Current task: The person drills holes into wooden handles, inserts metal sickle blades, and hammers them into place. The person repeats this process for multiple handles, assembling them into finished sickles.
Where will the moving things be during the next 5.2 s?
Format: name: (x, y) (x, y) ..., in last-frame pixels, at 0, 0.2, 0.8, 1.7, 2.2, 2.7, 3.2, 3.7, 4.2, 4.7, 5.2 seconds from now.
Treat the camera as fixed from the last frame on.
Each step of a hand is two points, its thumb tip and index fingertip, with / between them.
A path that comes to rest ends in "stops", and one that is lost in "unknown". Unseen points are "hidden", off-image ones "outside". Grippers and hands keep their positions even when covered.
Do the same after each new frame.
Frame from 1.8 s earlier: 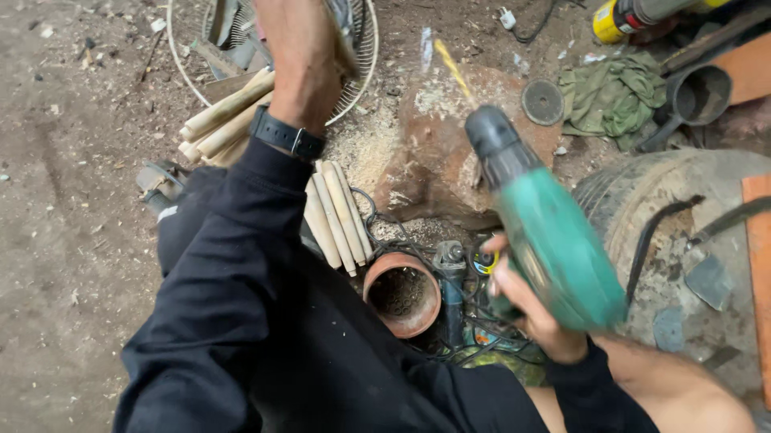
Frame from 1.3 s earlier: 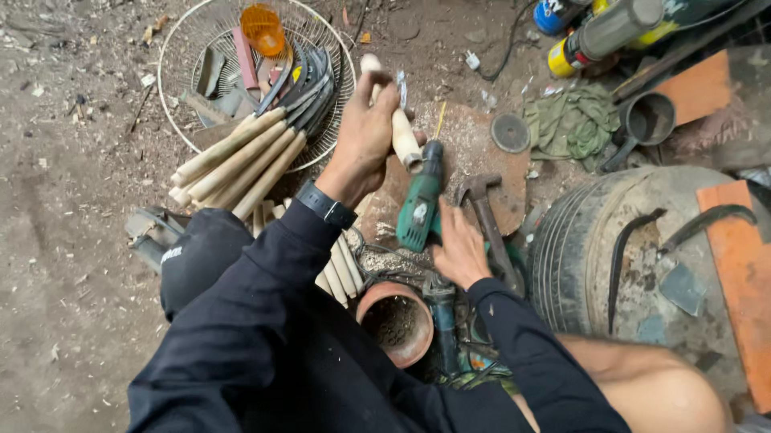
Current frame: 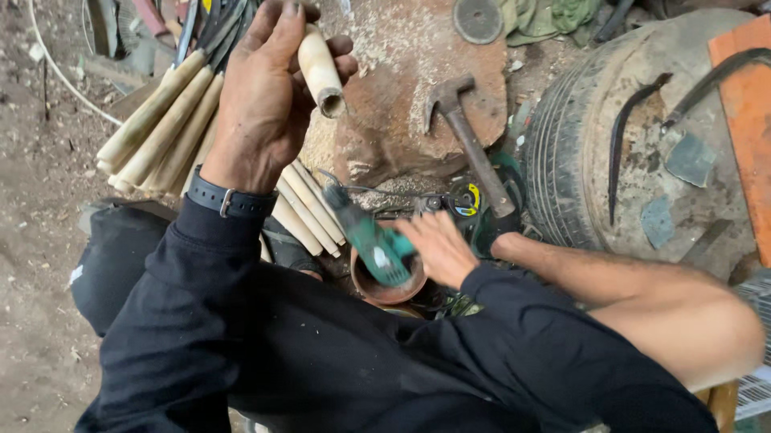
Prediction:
green cordless drill: (373, 244) (382, 274) (388, 274) stops
pale wooden handle with metal ferrule: (313, 58) (317, 60) (422, 118) (421, 108) (427, 122) (384, 135) (367, 141) (369, 154) (385, 163) (405, 202) (428, 228)
curved metal sickle blade: (713, 76) (713, 76) (713, 76) (699, 96) outside (689, 15) outside outside outside (526, 3) (508, 4)
left hand: (284, 8)/(307, 11) (293, 14)/(316, 7) (436, 143)/(442, 100) (433, 134)/(428, 107) (440, 146)/(450, 123) (417, 154)/(416, 135) (421, 155)/(412, 127) (432, 150)/(417, 127) (440, 156)/(420, 142) (445, 158)/(464, 137) (445, 150)/(473, 142)
right hand: (426, 252)/(399, 225) (426, 276)/(399, 252) (601, 148)/(611, 137) (653, 155)/(658, 158) (695, 27)/outside (560, 72)/(588, 45) (542, 74)/(574, 48) (486, 98)/(499, 66) (490, 79)/(500, 53) (519, 41)/(522, 0) (515, 25)/(511, 7)

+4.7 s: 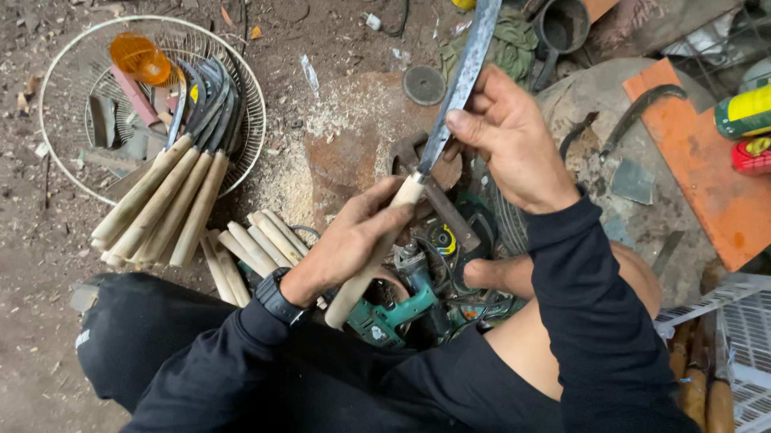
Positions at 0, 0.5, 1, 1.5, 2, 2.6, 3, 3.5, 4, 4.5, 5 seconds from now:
pale wooden handle with metal ferrule: (376, 250) (399, 272) (395, 266) (387, 241) (384, 232) (400, 263) (402, 260) (389, 240) (404, 256) (396, 247) (390, 239)
curved metal sickle blade: (465, 75) (444, 80) (448, 82) (455, 81) (455, 82) (467, 82) (469, 77) (477, 75) (473, 84) (477, 75) (474, 78)
left hand: (405, 210)/(421, 190) (404, 203)/(429, 193) (403, 203)/(424, 189) (417, 206)/(428, 185) (420, 210)/(418, 179) (423, 205)/(438, 192) (424, 206)/(437, 188) (431, 212)/(428, 182) (423, 205)/(435, 191) (427, 206)/(430, 186) (426, 201)/(428, 181)
right hand: (448, 115)/(446, 86) (447, 102)/(441, 88) (447, 105)/(447, 93) (450, 103)/(455, 90) (447, 104)/(452, 93) (468, 98)/(466, 87) (464, 100)/(463, 89) (465, 105)/(470, 92) (466, 104)/(468, 91) (465, 105)/(470, 90) (459, 108)/(465, 98)

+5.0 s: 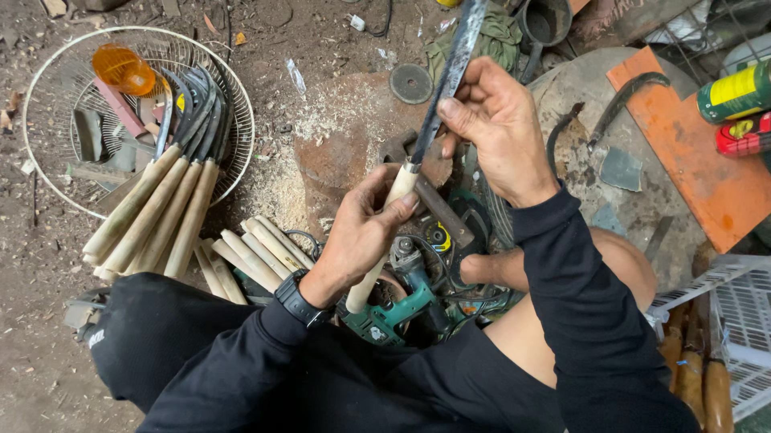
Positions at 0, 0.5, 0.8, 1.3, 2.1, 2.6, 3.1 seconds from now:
pale wooden handle with metal ferrule: (382, 236) (385, 147) (388, 151) (382, 144) (376, 156) (331, 207) (303, 219)
curved metal sickle blade: (453, 70) (458, 35) (438, 47) (436, 39) (396, 11) (188, 2) (161, 52)
left hand: (415, 195)/(417, 176) (412, 142)/(412, 104) (402, 133)/(397, 100) (401, 141)/(394, 105) (394, 131)/(387, 106) outside/(198, 7) outside/(156, 9)
right hand: (442, 102)/(447, 91) (462, 45)/(473, 32) (420, 70)/(421, 34) (416, 80)/(417, 55) (426, 101)/(438, 53) (317, 237)/(319, 230) (288, 254)/(295, 231)

